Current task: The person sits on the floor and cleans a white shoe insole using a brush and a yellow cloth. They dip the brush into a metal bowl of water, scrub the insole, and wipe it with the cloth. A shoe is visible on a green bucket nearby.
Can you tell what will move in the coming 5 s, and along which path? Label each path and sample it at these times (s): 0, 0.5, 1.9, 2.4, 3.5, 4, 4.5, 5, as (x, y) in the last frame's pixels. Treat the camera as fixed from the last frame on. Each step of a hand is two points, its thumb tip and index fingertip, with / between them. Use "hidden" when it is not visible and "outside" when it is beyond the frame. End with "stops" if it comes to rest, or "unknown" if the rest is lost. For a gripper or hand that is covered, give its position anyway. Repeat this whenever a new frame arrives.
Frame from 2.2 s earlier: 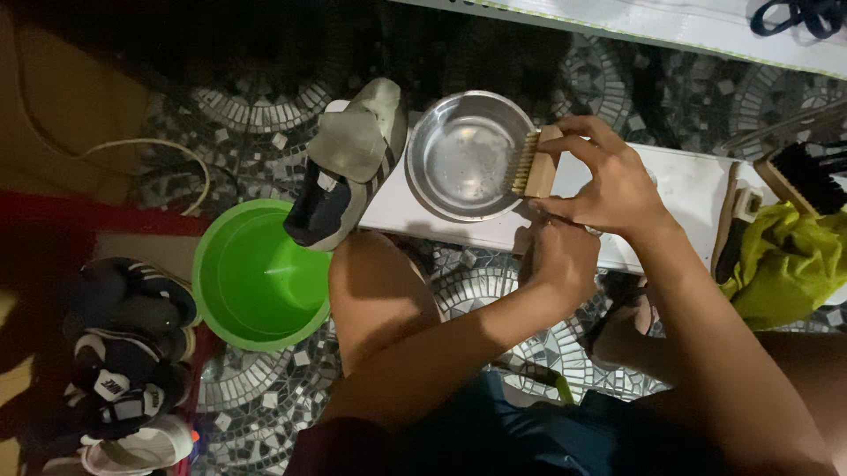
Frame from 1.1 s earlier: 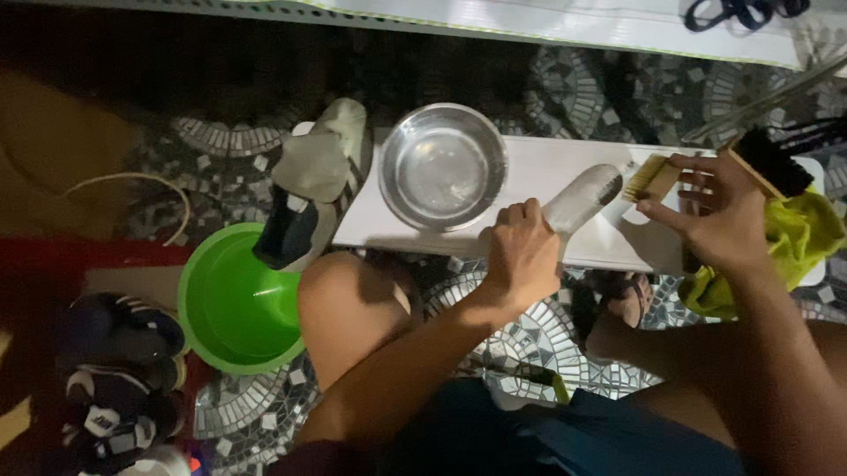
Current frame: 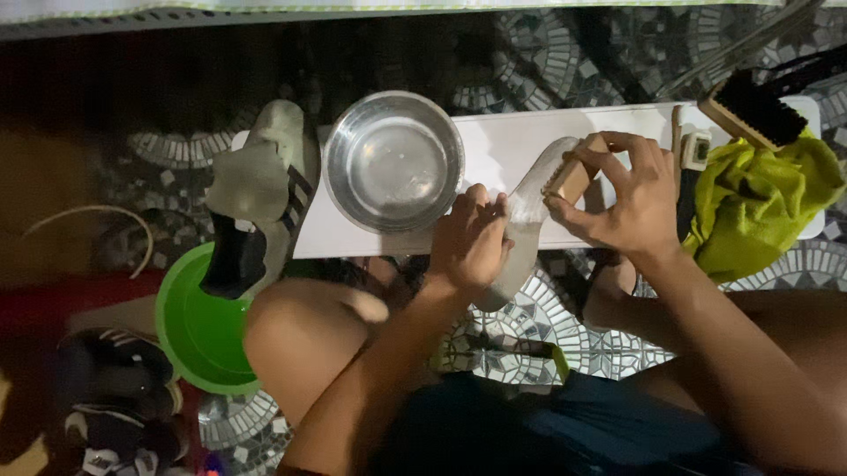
wooden brush with pale bristles: (572, 175) (570, 183) (563, 202) (552, 211) (541, 201) (543, 193) (644, 164) (631, 188)
white shoe insole: (524, 222) (525, 223) (524, 227) (521, 230) (514, 236) (518, 235) (526, 223) (525, 224)
left hand: (510, 243)/(500, 201) (510, 245)/(501, 202) (507, 220)/(499, 201) (506, 234)/(497, 199) (511, 243)/(501, 198) stops
right hand: (555, 200)/(579, 155) (550, 214)/(577, 165) (548, 226)/(570, 183) (538, 233)/(562, 195) (524, 229)/(539, 185) (529, 219)/(549, 177) (619, 196)/(682, 158) (604, 222)/(676, 198)

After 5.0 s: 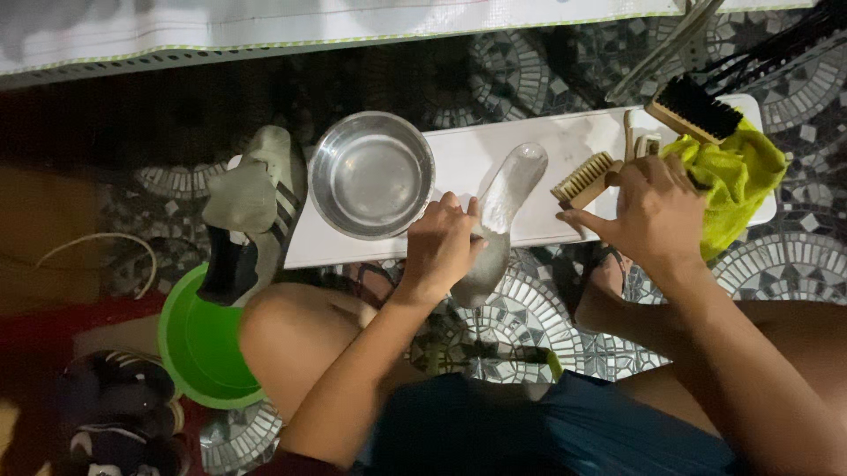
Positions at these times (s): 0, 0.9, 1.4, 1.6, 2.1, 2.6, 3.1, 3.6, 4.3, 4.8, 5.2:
wooden brush with pale bristles: (585, 181) (515, 196) (509, 188) (500, 193) (510, 177) (508, 189) (519, 184) (520, 189) (528, 189) (529, 177) (519, 213)
left hand: (483, 244)/(472, 204) (484, 240)/(473, 220) (486, 244)/(473, 209) (484, 244)/(473, 210) (484, 243)/(475, 208) (481, 247)/(474, 210) (485, 249)/(475, 214) (492, 238)/(462, 225) (475, 217)/(458, 235) (474, 221)/(464, 236) (475, 227)/(469, 228)
right hand: (564, 214)/(625, 188) (504, 218)/(513, 183) (496, 204)/(510, 171) (485, 216)/(490, 178) (492, 201)/(499, 170) (498, 214)/(507, 190) (505, 203)/(520, 174) (509, 212)/(523, 193) (514, 210)/(527, 186) (518, 201)/(535, 174) (524, 246)/(525, 217)

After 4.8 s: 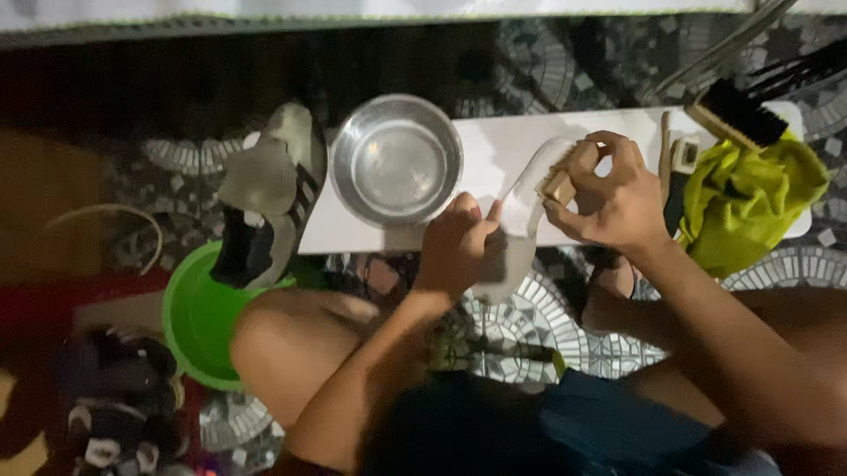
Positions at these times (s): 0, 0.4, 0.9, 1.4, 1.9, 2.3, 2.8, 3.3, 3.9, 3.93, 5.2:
wooden brush with pale bristles: (564, 175) (548, 211) (554, 202) (556, 204) (584, 152) (560, 185) (547, 207) (535, 206) (546, 185) (538, 193) (556, 190)
left hand: (503, 217)/(490, 232) (503, 223)/(494, 223) (511, 217)/(489, 228) (509, 211)/(487, 232) (511, 241)/(501, 206) (511, 236)/(501, 224) (509, 211)/(489, 235) (508, 210)/(495, 222) (509, 204)/(489, 226) (509, 205)/(489, 226) (511, 214)/(488, 233)
right hand: (550, 199)/(569, 172) (550, 246)/(553, 216) (546, 236)/(552, 206) (546, 239)/(544, 202) (578, 173)/(595, 138) (533, 234)/(543, 205) (533, 237)/(541, 211) (528, 237)/(532, 210) (532, 206)/(543, 185) (529, 213)/(540, 191) (546, 228)/(558, 195)

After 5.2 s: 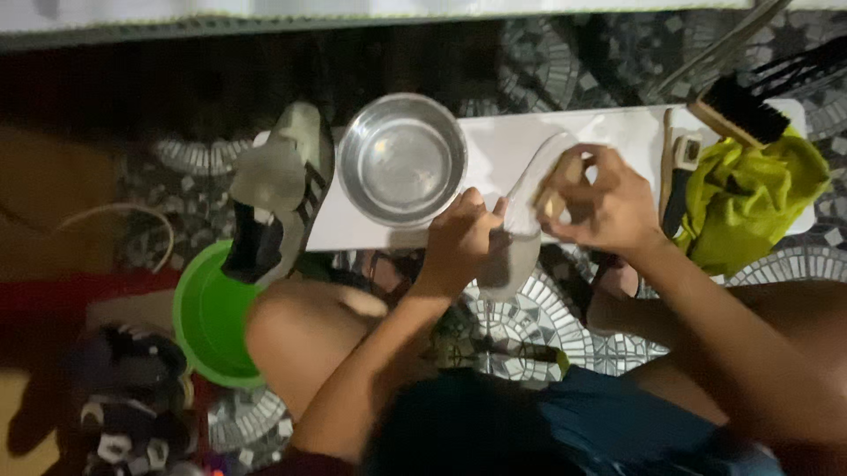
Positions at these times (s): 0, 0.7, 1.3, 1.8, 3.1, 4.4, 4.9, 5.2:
wooden brush with pale bristles: (557, 188) (574, 184) (568, 191) (575, 180) (662, 191) (658, 208) stops
white shoe insole: (520, 219) (524, 221) (523, 217) (523, 217) (535, 205) (525, 204) (518, 206) (513, 207)
yellow cloth: (752, 197) (752, 197) (752, 197) (752, 197) (752, 197) hidden hidden (732, 88)
left hand: (513, 211)/(491, 230) (514, 214)/(491, 231) (514, 211)/(492, 234) (511, 211)/(491, 235) (553, 259)/(505, 201) (535, 255)/(495, 215) (525, 247)/(492, 220) (524, 244)/(492, 222)
right hand: (548, 225)/(559, 193) (549, 208)/(563, 180) (547, 222)/(562, 191) (556, 206)/(568, 178) (596, 221)/(684, 129) unknown

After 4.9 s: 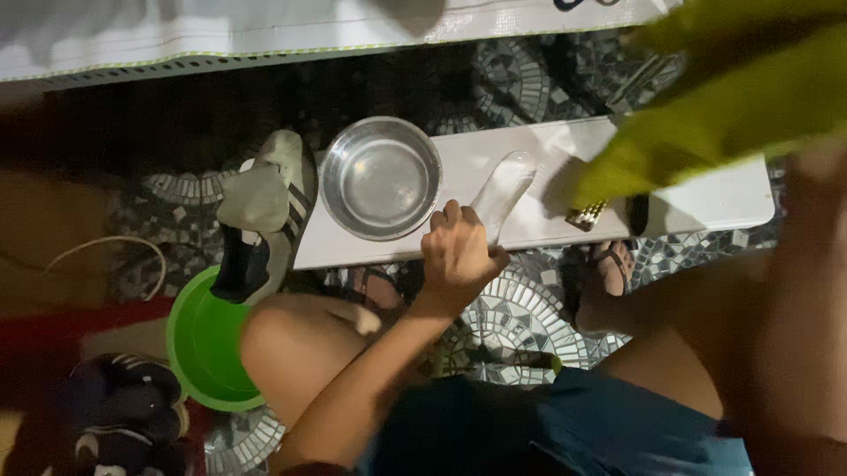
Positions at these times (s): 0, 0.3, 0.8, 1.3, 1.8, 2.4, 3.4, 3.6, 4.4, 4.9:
white shoe insole: (491, 214) (487, 216) (484, 221) (464, 207) (476, 211) (483, 214) (484, 211) (485, 212) (485, 219) (489, 225)
yellow cloth: hidden (668, 95) (656, 103) (564, 141) (533, 163) (549, 175) (549, 175) (545, 166) (546, 155) (547, 153)
left hand: (501, 253)/(468, 229) (500, 250)/(469, 231) (493, 257)/(458, 231) (474, 249)/(436, 224) (486, 251)/(450, 228) (498, 249)/(462, 226) (503, 246)/(463, 220) (502, 244)/(467, 224) (498, 250)/(465, 202) (472, 242)/(469, 191)

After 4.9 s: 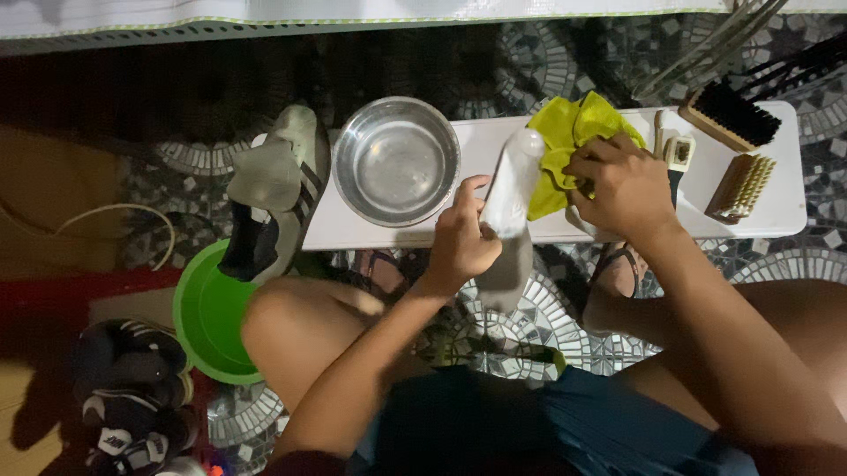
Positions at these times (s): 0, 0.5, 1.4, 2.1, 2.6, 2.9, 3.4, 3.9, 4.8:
wooden brush with pale bristles: (741, 188) (741, 188) (741, 191) (743, 186) (609, 192) (492, 197) (380, 171) (386, 170) (408, 151)
white shoe insole: (507, 216) (512, 198) (520, 199) (521, 197) (514, 197) (522, 244) (533, 206) (533, 201) (528, 222)
yellow cloth: (573, 143) (571, 166) (603, 152) stops
left hand: (487, 232)/(488, 179) (491, 214)/(488, 166) (496, 223)/(499, 172) (500, 225)/(499, 172) (495, 231)/(487, 186) (502, 220)/(493, 199) (520, 232)/(510, 237) (527, 242)/(523, 252) (505, 229)/(494, 226)
right hand: (568, 189)/(573, 173) (570, 211)/(570, 192) (720, 177)/(736, 166) (725, 238)/(767, 166) unknown

